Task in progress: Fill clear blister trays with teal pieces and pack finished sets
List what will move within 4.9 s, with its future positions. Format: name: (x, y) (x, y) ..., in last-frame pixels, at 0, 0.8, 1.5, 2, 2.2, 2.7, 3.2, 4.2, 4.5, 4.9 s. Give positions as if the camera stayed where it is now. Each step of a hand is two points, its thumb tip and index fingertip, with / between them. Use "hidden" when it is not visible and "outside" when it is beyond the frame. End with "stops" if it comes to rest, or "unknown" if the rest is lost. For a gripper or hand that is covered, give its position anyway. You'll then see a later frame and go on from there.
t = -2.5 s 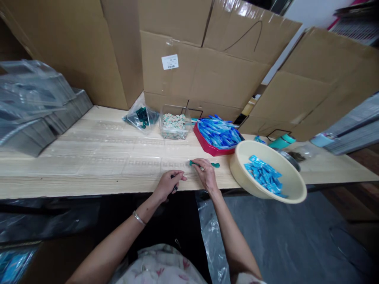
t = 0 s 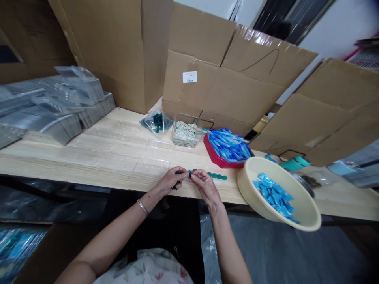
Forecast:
handful of teal pieces: (176, 184) (176, 186) (176, 188) (174, 188) (173, 183) (175, 181) (173, 183) (169, 188) (168, 181) (172, 181)
teal square piece: hidden hidden hidden hidden hidden (177, 174) (185, 168) stops
left hand: (189, 173)/(186, 175) (189, 175)/(187, 178) (185, 174)/(185, 177) (184, 173)/(184, 177) (180, 169)/(183, 173) (179, 163)/(185, 172) (183, 169)/(184, 170) (180, 174)/(180, 175) (171, 165)/(177, 170) (172, 161)/(182, 166)
right hand: (193, 176)/(194, 174) (190, 180)/(192, 179) (192, 176)/(190, 173) (189, 171)/(188, 169) (189, 171)/(188, 168) (177, 177)/(175, 172) (186, 170)/(186, 167) (185, 170)/(184, 170) (184, 171)/(182, 167) (177, 175)/(175, 174)

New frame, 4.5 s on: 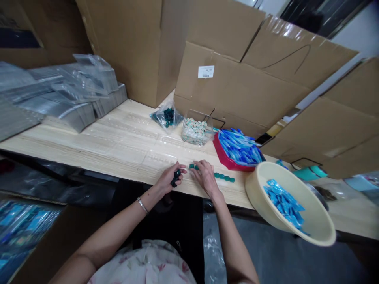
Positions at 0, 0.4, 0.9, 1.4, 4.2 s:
handful of teal pieces: (176, 177) (180, 177) (176, 180) (176, 182) (160, 172)
left hand: (180, 161)/(185, 166) (183, 157)/(191, 163) (188, 166)/(187, 168) (188, 168)/(186, 170) (163, 163)/(167, 163)
right hand: (192, 168)/(191, 164) (185, 171)/(184, 170) (191, 169)/(194, 166) (191, 170)/(194, 166) (178, 165)/(181, 161)

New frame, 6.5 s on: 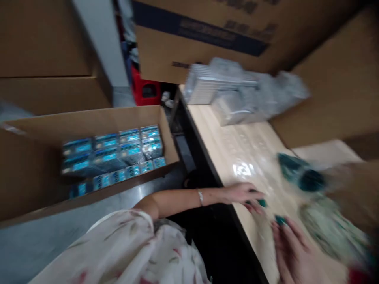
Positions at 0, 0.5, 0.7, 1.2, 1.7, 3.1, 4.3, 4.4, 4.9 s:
handful of teal pieces: (252, 197) (271, 212) (280, 226) (282, 237) (276, 240) (282, 238) (317, 262) (321, 262) (330, 271)
teal square piece: (262, 203) (293, 229) (302, 242) (304, 247) (293, 253) hidden outside outside hidden
teal square piece: hidden hidden hidden hidden hidden (303, 247) outside outside outside
left hand: (270, 197)/(266, 201) (293, 228)/(282, 221) (303, 242)/(289, 235) (308, 253)/(291, 244) (300, 255)/(282, 244) (301, 234)/(297, 241) (341, 280)/(330, 273) outside/(333, 280) outside
right hand: (284, 226)/(284, 218) (298, 237)/(299, 232) (307, 247)/(306, 241) (308, 255)/(306, 249) (299, 259)/(292, 251) (289, 244)/(287, 238) outside outside/(341, 283) outside

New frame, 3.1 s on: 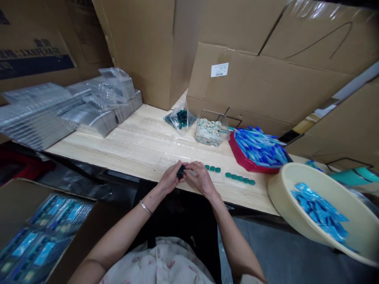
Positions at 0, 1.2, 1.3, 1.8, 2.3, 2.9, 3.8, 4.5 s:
handful of teal pieces: (180, 173) (195, 166) (196, 164) stops
teal square piece: (183, 168) (209, 162) (206, 162) (209, 162) (210, 162) (209, 164) (222, 153) (221, 153)
left hand: (181, 161)/(188, 164) (202, 164)/(203, 163) (207, 165)/(207, 165) (210, 163)/(209, 166) (210, 165)/(210, 165) (206, 164)/(208, 164) (207, 159)/(206, 161) (205, 156)/(206, 158)
right hand: (186, 171)/(184, 169) (211, 166)/(209, 164) (210, 166)/(206, 164) (211, 166)/(209, 162) (212, 166)/(209, 162) (213, 168)/(210, 163) (223, 152)/(219, 153) (223, 153)/(219, 151)

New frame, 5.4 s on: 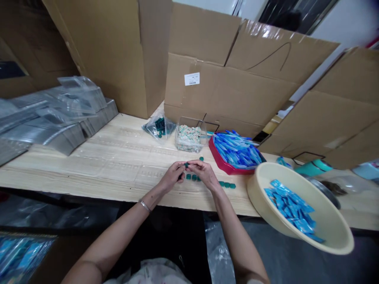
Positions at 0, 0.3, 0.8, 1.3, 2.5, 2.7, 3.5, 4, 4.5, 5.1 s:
handful of teal pieces: (180, 175) (179, 176) (178, 175) (175, 177) (186, 167) (187, 160) (179, 166) (177, 169) (176, 174) (176, 169)
teal square piece: (187, 165) (188, 166) (187, 168) (198, 157) (196, 155) (197, 157) stops
left hand: (187, 166)/(188, 165) (186, 166)/(186, 167) (187, 168)/(186, 170) (184, 168)/(185, 169) (194, 158)/(194, 157) (197, 157)/(197, 157) (189, 164)/(188, 164) (176, 155)/(185, 160) (183, 161)/(187, 161) (182, 166)/(184, 160)
right hand: (190, 167)/(188, 162) (191, 166)/(191, 164) (189, 171)/(187, 167) (199, 156)/(197, 157) (199, 157)/(199, 154) (199, 159)/(199, 156) (199, 158)/(197, 158) (195, 160)/(194, 157) (184, 164)/(186, 160) (184, 164)/(181, 161)

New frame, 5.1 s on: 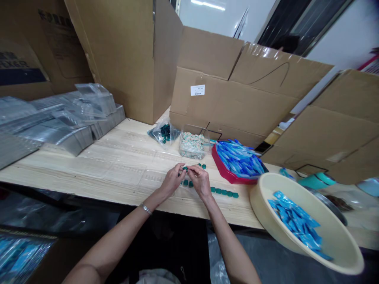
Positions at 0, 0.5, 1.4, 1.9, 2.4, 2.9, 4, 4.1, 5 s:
handful of teal pieces: (179, 174) (177, 175) (172, 177) (175, 174) (174, 178) (171, 180) (171, 175) hidden hidden
teal square piece: (185, 168) (185, 170) (194, 165) stops
teal square piece: hidden hidden hidden (177, 173) (182, 169) (190, 163) stops
teal square piece: hidden hidden hidden hidden hidden hidden (171, 175) (172, 176) (180, 170)
left hand: (186, 172)/(187, 166) (185, 172)/(189, 170) (177, 165)/(179, 167) (174, 160)/(182, 165) (182, 169)/(182, 171) (177, 171)/(178, 171) (169, 163)/(174, 165) (169, 163)/(175, 165) (180, 170)/(181, 168)
right hand: (188, 170)/(185, 167) (188, 169)/(187, 167) (196, 165)/(194, 165) (176, 176)/(174, 172) (182, 172)/(180, 169) (192, 163)/(189, 161) (185, 167)/(183, 163) (177, 174)/(175, 170) (183, 173)/(182, 169)

